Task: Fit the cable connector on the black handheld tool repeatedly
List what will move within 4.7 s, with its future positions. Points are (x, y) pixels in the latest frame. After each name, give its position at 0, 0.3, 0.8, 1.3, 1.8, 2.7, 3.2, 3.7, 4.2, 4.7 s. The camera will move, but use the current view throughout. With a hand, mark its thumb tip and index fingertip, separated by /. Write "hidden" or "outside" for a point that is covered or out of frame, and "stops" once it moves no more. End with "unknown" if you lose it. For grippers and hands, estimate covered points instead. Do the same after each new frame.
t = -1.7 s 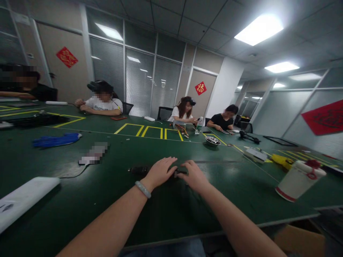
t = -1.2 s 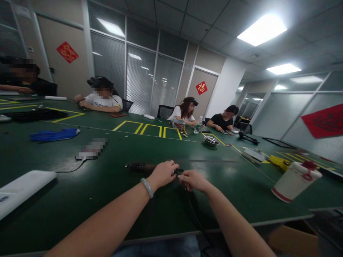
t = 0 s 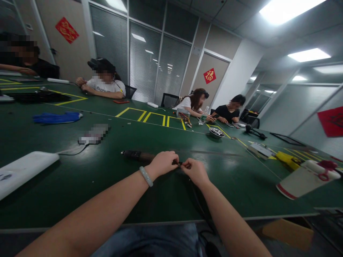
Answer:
black handheld electric screwdriver: (150, 158) (150, 158) (151, 158) (150, 159) (151, 158) (231, 165) stops
black cable with connector: (198, 202) (199, 203) (199, 204) (196, 201) (196, 201) (245, 201) (263, 193) stops
left hand: (177, 166)/(176, 163) (178, 166)/(177, 163) (178, 165)/(177, 163) (177, 166)/(177, 163) (177, 166)/(177, 161) (176, 164)/(175, 155) (176, 165)/(175, 155) (169, 167)/(175, 157) (175, 165)/(176, 155) unknown
right hand: (182, 167)/(183, 168) (182, 167)/(183, 168) (182, 166)/(181, 166) (182, 166)/(180, 165) (181, 165)/(180, 165) (253, 182)/(252, 183) (222, 161)/(226, 157) (153, 161)/(147, 160) (171, 156)/(171, 145) (234, 167)/(245, 165)

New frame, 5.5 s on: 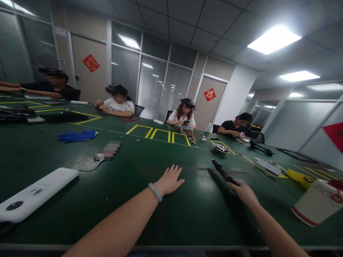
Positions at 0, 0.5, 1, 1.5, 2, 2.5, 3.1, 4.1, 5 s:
black handheld electric screwdriver: (229, 180) (168, 177) (162, 173) (164, 174) (164, 174) (165, 173) (166, 173) (165, 170) (164, 174)
black cable with connector: hidden hidden hidden (215, 214) (209, 210) (198, 205) (205, 208) (198, 197) (207, 214)
left hand: (185, 180)/(183, 168) (189, 171)/(192, 161) (186, 171)/(188, 164) (188, 188)/(188, 175) (186, 186)/(186, 178) (185, 183)/(185, 178) (187, 182)/(185, 179) (187, 179)/(185, 177) (188, 183)/(186, 179)
right hand: (229, 182)/(232, 185) (177, 188)/(177, 177) (172, 188)/(171, 172) (200, 203)/(201, 201) (194, 187)/(192, 187) (188, 175)/(188, 175) (194, 183)/(193, 182) stops

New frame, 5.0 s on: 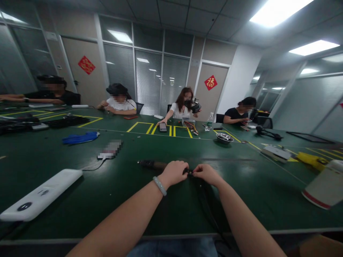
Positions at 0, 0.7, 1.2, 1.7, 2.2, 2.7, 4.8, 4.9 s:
black handheld electric screwdriver: (164, 167) (164, 167) (164, 167) (164, 168) (164, 167) (164, 167) (258, 179) (258, 179)
black cable with connector: (207, 203) (208, 207) (208, 206) (208, 206) (208, 206) (209, 206) (294, 200) (294, 200)
left hand: (189, 175)/(187, 170) (187, 173)/(189, 169) (189, 173)/(189, 171) (189, 173)/(188, 171) (189, 173)/(188, 171) (189, 172)/(188, 172) (186, 173)/(183, 163) (186, 172)/(183, 163)
right hand: (195, 175)/(195, 174) (196, 175)/(195, 174) (195, 175)/(194, 174) (195, 174)/(195, 174) (194, 174)/(194, 174) (193, 173)/(193, 173) (238, 167)/(242, 165) (218, 166)/(219, 159)

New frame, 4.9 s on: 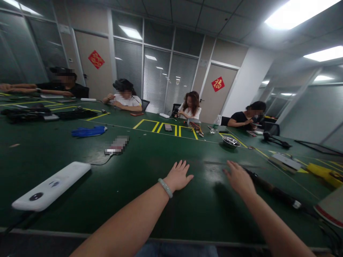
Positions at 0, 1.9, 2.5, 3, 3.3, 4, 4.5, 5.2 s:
black handheld electric screwdriver: (271, 189) hidden (173, 163) (173, 158) (173, 162) (163, 154) (163, 156) (163, 157)
black cable with connector: (322, 227) (322, 227) (322, 227) (209, 184) (206, 183) (199, 180) (195, 179) (194, 179)
left hand: (193, 176)/(190, 165) (193, 177)/(192, 163) (196, 169)/(197, 156) (195, 167)/(198, 160) (196, 168)/(197, 168) (186, 161)/(185, 161) stops

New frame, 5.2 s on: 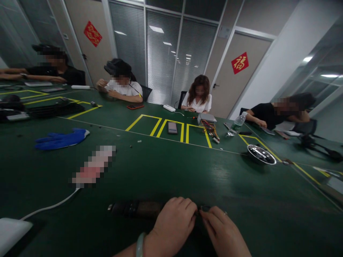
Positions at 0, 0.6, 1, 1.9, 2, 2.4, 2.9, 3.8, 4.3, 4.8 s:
black handheld electric screwdriver: (154, 210) (156, 210) (155, 209) (155, 209) (155, 209) (155, 209) (154, 211) (166, 242) outside outside
black cable with connector: (208, 238) (207, 235) (206, 234) (203, 234) (203, 234) (204, 235) outside outside hidden hidden
left hand: (194, 215)/(195, 216) (193, 215)/(194, 216) (193, 216)/(194, 216) (193, 216)/(193, 216) (192, 216)/(193, 216) (191, 214)/(193, 216) (190, 217)/(194, 216) outside outside/(175, 232) outside/(175, 226)
right hand: (206, 219)/(200, 215) (207, 219)/(201, 218) (207, 221)/(201, 218) (202, 220)/(197, 218) (202, 220)/(198, 218) (202, 218)/(197, 217) (203, 219)/(195, 217) (219, 240)/(209, 227) unknown

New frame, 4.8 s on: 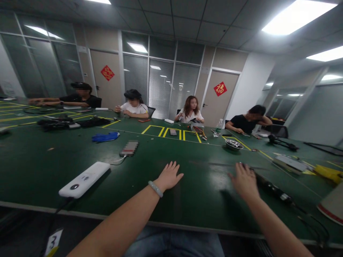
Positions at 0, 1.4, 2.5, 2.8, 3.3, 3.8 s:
black handheld electric screwdriver: (265, 185) (259, 179) (167, 168) (166, 168) (171, 167) (173, 166)
black cable with connector: (312, 221) (312, 221) (312, 221) (219, 209) (209, 203) (213, 206)
left hand: (183, 174)/(180, 165) (184, 179)/(185, 169) (179, 163)/(184, 158) (185, 176)/(190, 170) (188, 174)/(188, 171) (190, 174)/(188, 173)

